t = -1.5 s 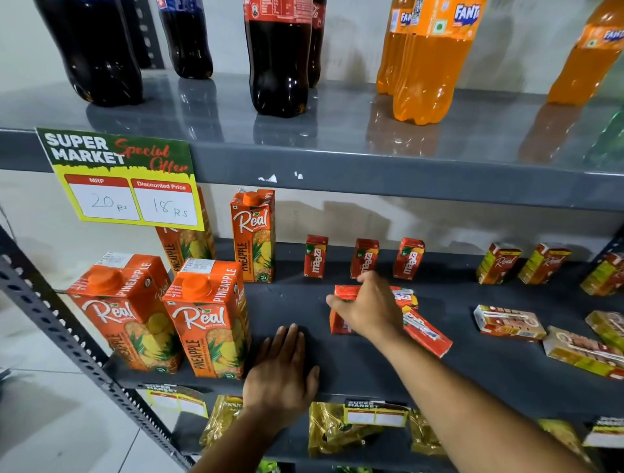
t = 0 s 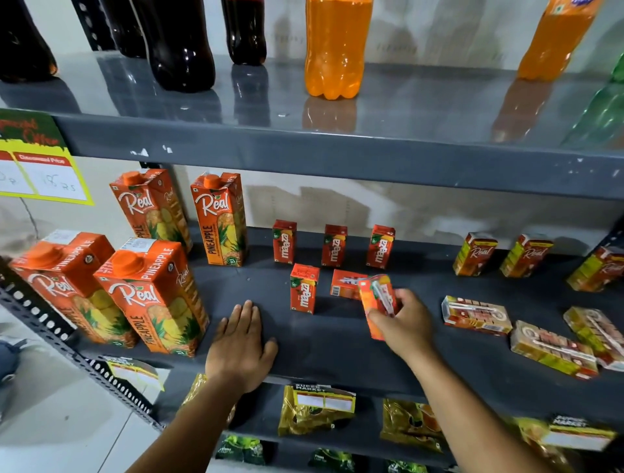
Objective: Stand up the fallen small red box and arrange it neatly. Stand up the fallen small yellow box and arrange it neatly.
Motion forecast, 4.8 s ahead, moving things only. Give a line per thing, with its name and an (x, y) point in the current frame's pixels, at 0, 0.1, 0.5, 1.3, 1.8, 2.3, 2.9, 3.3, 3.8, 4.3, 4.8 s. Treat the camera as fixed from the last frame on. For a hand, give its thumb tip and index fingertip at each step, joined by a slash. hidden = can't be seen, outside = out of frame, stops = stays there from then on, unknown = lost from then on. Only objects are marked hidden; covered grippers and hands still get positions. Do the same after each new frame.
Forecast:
small red Maaza juice box: (348, 285) (348, 285) (348, 285) (348, 285) (345, 286) (343, 272) (344, 300) (344, 294) (352, 297) (340, 293) (340, 293)
left hand: (271, 335)/(252, 299) (272, 335)/(253, 299) (272, 335)/(253, 299) (272, 333)/(252, 299) (272, 335)/(252, 299) (273, 334)/(252, 299) (273, 334)/(252, 299) (274, 334)/(252, 300) (282, 332)/(261, 297) (279, 343)/(264, 315) (448, 370)/(431, 331)
right hand: (368, 309)/(386, 299) (365, 300)/(391, 291) (350, 303)/(395, 299) (403, 308)/(354, 282) (353, 299)/(346, 273) (355, 285)/(342, 258) (348, 286)/(329, 284) (346, 295)/(335, 269) (334, 263)/(359, 262) (486, 312)/(475, 282) (495, 336)/(489, 304)

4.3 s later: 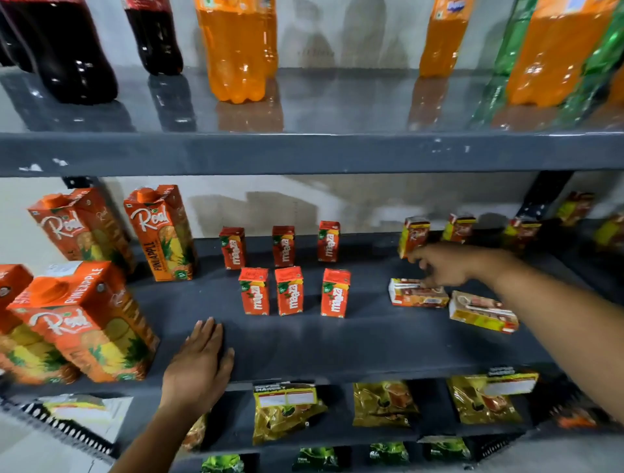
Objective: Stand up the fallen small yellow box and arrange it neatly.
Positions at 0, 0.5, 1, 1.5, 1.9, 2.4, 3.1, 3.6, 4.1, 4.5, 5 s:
small yellow Real juice box: (418, 294) (412, 292) (397, 274) (409, 274) (414, 284) (420, 280) stops
small yellow Real juice box: (483, 312) (483, 312) (483, 312) (483, 312) (483, 312) (483, 312) (469, 287) (466, 282) stops
small yellow Real juice box: (516, 295) (516, 295) (516, 295) (516, 295) (516, 295) (516, 295) (516, 295) (516, 295) (516, 295) (515, 295) (517, 274)
left hand: (233, 348)/(218, 324) (395, 345)/(378, 313) (397, 347)/(376, 312) (398, 347)/(376, 312) (399, 348)/(377, 313) (395, 346)/(376, 313) (400, 348)/(377, 312) stops
right hand: (422, 286)/(412, 262) (435, 308)/(428, 280) (407, 292)/(408, 268) (392, 281)/(433, 264) (422, 282)/(408, 264) (457, 277)/(434, 246) (476, 277)/(455, 267) (472, 280)/(454, 248) (492, 254)/(509, 258) (504, 306)/(524, 301) (543, 264)/(516, 254)

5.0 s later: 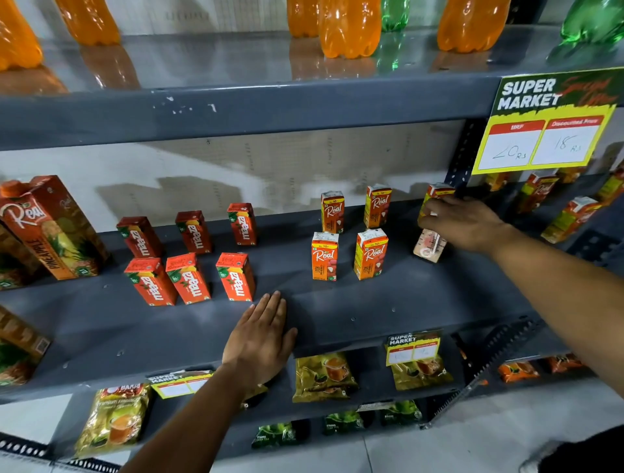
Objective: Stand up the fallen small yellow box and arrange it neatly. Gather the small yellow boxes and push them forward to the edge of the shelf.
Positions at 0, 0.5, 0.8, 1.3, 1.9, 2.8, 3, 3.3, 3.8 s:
small yellow Real juice box: (325, 257) (325, 257) (325, 257) (325, 257) (330, 254) (350, 256) (354, 259) (381, 277) (412, 296)
small yellow Real juice box: (371, 254) (371, 254) (371, 254) (371, 254) (371, 254) (374, 254) (379, 258) (410, 275) (442, 292)
small yellow Real juice box: (431, 243) (425, 248) (421, 245) (419, 245) (419, 245) (396, 248) (402, 254) (437, 270) (470, 287)
left hand: (296, 326)/(281, 295) (295, 327)/(282, 293) (295, 328)/(282, 293) (301, 321)/(282, 290) (344, 279)/(329, 248) (375, 281)/(357, 253) (378, 288)/(364, 258) (407, 305)/(392, 277) (442, 322)/(416, 295)
right hand: (446, 231)/(423, 223) (441, 236)/(409, 225) (405, 236)/(431, 231) (427, 210)/(428, 214) (417, 265)/(415, 244) (389, 280)/(386, 263) (390, 286)/(391, 263) (421, 303)/(417, 275) (448, 321)/(445, 299)

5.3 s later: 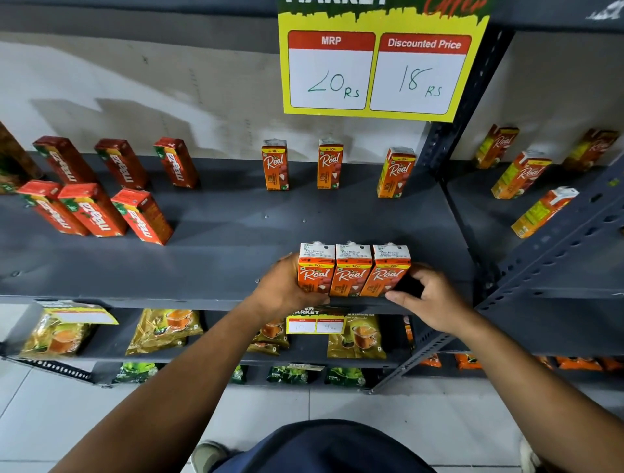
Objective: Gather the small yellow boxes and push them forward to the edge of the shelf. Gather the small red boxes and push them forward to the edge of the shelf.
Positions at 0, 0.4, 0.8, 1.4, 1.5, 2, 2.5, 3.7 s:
small red Maaza juice box: (53, 207) (53, 207) (53, 207) (50, 207) (55, 205) (64, 205) (19, 261) (23, 258)
small red Maaza juice box: (142, 216) (142, 216) (142, 216) (144, 215) (149, 214) (133, 206) (106, 273) (91, 263)
small red Maaza juice box: (93, 210) (93, 210) (93, 210) (93, 210) (93, 210) (97, 206) (61, 270) (54, 261)
left hand: (329, 302)/(325, 266) (321, 306)/(300, 241) (130, 330)/(79, 294) (64, 240)/(43, 196) (75, 236)/(65, 195) (94, 230)/(86, 198) (42, 294)/(56, 265) (48, 294)/(52, 249)
right hand: (387, 294)/(386, 278) (398, 296)/(402, 267) (315, 364)/(308, 352) (140, 239)/(160, 214) (144, 234)/(158, 217) (120, 224)/(134, 209) (80, 303)/(109, 265) (45, 300)/(91, 262)

